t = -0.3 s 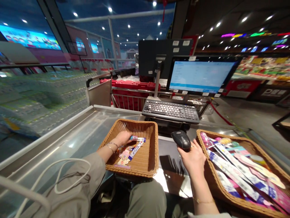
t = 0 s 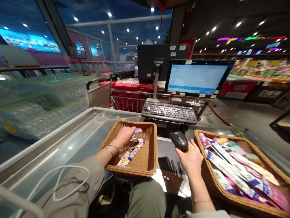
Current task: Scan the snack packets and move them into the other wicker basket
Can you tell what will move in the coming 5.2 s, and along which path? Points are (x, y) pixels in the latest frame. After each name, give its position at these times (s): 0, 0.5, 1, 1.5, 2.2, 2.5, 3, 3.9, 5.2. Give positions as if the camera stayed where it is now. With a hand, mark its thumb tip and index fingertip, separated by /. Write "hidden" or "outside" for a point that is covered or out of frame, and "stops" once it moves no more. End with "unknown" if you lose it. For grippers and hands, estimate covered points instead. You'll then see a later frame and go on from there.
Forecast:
black barcode scanner: (179, 140) (178, 140) (174, 141) (175, 141) (175, 142) (176, 142) (177, 143) (177, 143) (229, 154)
pink and teal candy packet: (137, 131) (147, 127) (156, 127) (162, 127) (164, 127) (165, 127) (165, 127) (167, 127) (197, 134)
left hand: (134, 135)/(136, 130) (144, 131)/(146, 124) (153, 130)/(155, 123) (159, 130)/(161, 123) (161, 131)/(163, 124) (161, 131)/(163, 123) (162, 131)/(164, 123) (164, 130)/(166, 123) (195, 139)/(197, 130)
right hand: (178, 147)/(181, 142) (177, 148)/(179, 142) (175, 149)/(176, 146) (176, 149)/(177, 144) (176, 148)/(177, 146) (176, 148)/(177, 145) (177, 149)/(178, 144) (178, 149)/(179, 145) (222, 157)/(232, 154)

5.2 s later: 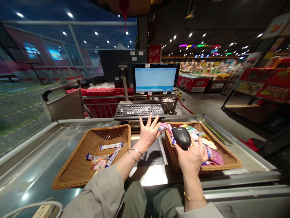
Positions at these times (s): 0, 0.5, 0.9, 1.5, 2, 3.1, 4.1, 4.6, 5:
black barcode scanner: (182, 137) (203, 140) (213, 143) (223, 147) (212, 143) (153, 136) (142, 138) (144, 139) (145, 138)
pink and teal candy packet: (163, 127) (178, 128) (185, 130) (194, 131) (191, 132) stops
orange twist candy packet: (97, 162) (97, 162) (97, 162) (97, 162) (97, 162) hidden hidden (108, 150) (111, 157)
left hand: (161, 131)/(162, 123) (175, 132)/(176, 124) (181, 132)/(184, 126) (190, 136)/(193, 127) (183, 139)/(181, 124) (123, 141)/(122, 129) (108, 156)/(108, 154) (112, 147)/(110, 148) (111, 149)/(107, 152)
right hand: (177, 141)/(184, 136) (197, 144)/(207, 141) (206, 146)/(214, 145) (214, 148)/(221, 150) (204, 146)/(213, 145) (151, 142)/(156, 137) (140, 144)/(144, 140) (141, 144)/(146, 139) (142, 144)/(146, 138)

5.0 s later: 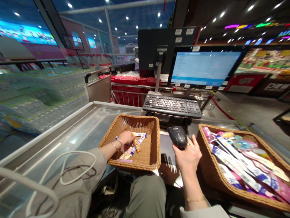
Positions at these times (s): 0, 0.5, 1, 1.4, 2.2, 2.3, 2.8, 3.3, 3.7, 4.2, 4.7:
black barcode scanner: (178, 136) (180, 137) (182, 137) (181, 138) (175, 139) (174, 139) stops
orange twist candy packet: (135, 144) (136, 145) (136, 145) (140, 136) (153, 122) (156, 123) (162, 125) (162, 125) stops
left hand: (136, 136)/(131, 138) (134, 143)/(140, 139) (134, 144)/(135, 145) (137, 133)/(138, 136) (151, 122)/(152, 120) (152, 122)/(153, 120) (158, 123)/(158, 120) (158, 124)/(159, 120) (158, 123)/(159, 120) stops
right hand: (175, 142)/(179, 137) (178, 143)/(182, 138) (179, 144)/(183, 138) (179, 144)/(183, 138) (175, 146)/(176, 142) (175, 146)/(177, 140) (176, 148)/(176, 143) stops

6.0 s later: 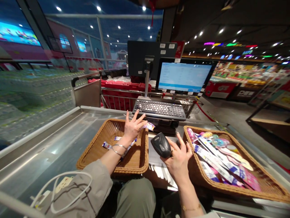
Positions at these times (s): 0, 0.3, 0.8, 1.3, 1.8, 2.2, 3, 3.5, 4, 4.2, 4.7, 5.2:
black barcode scanner: (161, 145) (160, 146) (162, 145) (162, 146) (163, 145) (164, 144) (162, 145) (161, 145) (161, 146) (161, 146) (163, 144) (182, 143)
orange twist candy packet: (149, 126) (149, 126) (149, 127) (150, 128) (149, 130) (149, 131) (148, 129) (149, 128) (149, 127) (149, 127) (149, 127) (156, 127)
left hand: (146, 125)/(148, 122) (145, 124)/(148, 122) (146, 126)/(147, 123) (144, 126)/(148, 124) (147, 130)/(148, 130) (149, 131)/(149, 131) (148, 130)/(145, 132) (146, 129)/(146, 130) (146, 128)/(147, 129) (146, 128)/(147, 130) (147, 128)/(147, 130) (152, 128)/(152, 130)
right hand: (164, 151)/(163, 148) (164, 151)/(163, 150) (165, 151)/(165, 148) (165, 152)/(165, 150) (166, 151)/(166, 145) (166, 151)/(166, 145) (165, 152)/(165, 147) (164, 152)/(164, 148) (164, 152)/(164, 147) (164, 152)/(164, 147) (166, 151)/(166, 146) (182, 151)/(184, 146)

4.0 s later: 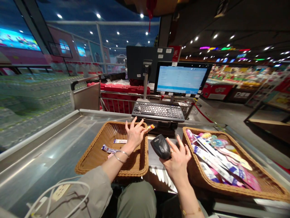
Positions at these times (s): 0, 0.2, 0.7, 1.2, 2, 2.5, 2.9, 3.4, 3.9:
black barcode scanner: (161, 147) (161, 147) (162, 146) (181, 144) (232, 155) (266, 170) (265, 170) (237, 158) (188, 146)
orange twist candy packet: (148, 128) (148, 129) (148, 128) (154, 128) (189, 134) (210, 139) (218, 167) stops
left hand: (145, 130)/(146, 131) (145, 130)/(146, 132) (146, 130)/(146, 131) (152, 129)/(151, 131) (189, 134)/(188, 135) (213, 149)/(213, 151) (221, 159)/(224, 153) (196, 148)/(199, 142) (163, 139)/(165, 134)
right hand: (164, 153)/(164, 149) (164, 153)/(163, 149) (166, 152)/(166, 147) (181, 152)/(183, 147) (224, 158)/(237, 157) (251, 170)/(259, 173) (252, 170)/(259, 173) (228, 161)/(237, 161) (185, 152)/(189, 148)

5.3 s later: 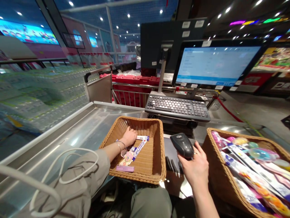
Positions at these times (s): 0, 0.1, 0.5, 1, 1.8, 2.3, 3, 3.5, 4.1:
black barcode scanner: (182, 145) (183, 145) (183, 146) (183, 146) (186, 148) (190, 150) (189, 150) stops
white and blue snack packet: (140, 138) (141, 138) (142, 140) (144, 139) (154, 128) (172, 127) (178, 130) stops
left hand: (136, 138)/(136, 136) (136, 140)/(136, 136) (136, 140)/(136, 138) (141, 140)/(137, 137) (145, 128)/(147, 123) (161, 127)/(161, 121) (166, 130)/(167, 123) stops
right hand: (180, 153)/(183, 148) (180, 152)/(183, 148) (181, 153)/(184, 148) (182, 154)/(184, 149) (185, 157)/(187, 149) (188, 157)/(193, 148) (187, 157)/(192, 148) (185, 157)/(190, 150) (185, 159)/(189, 152)

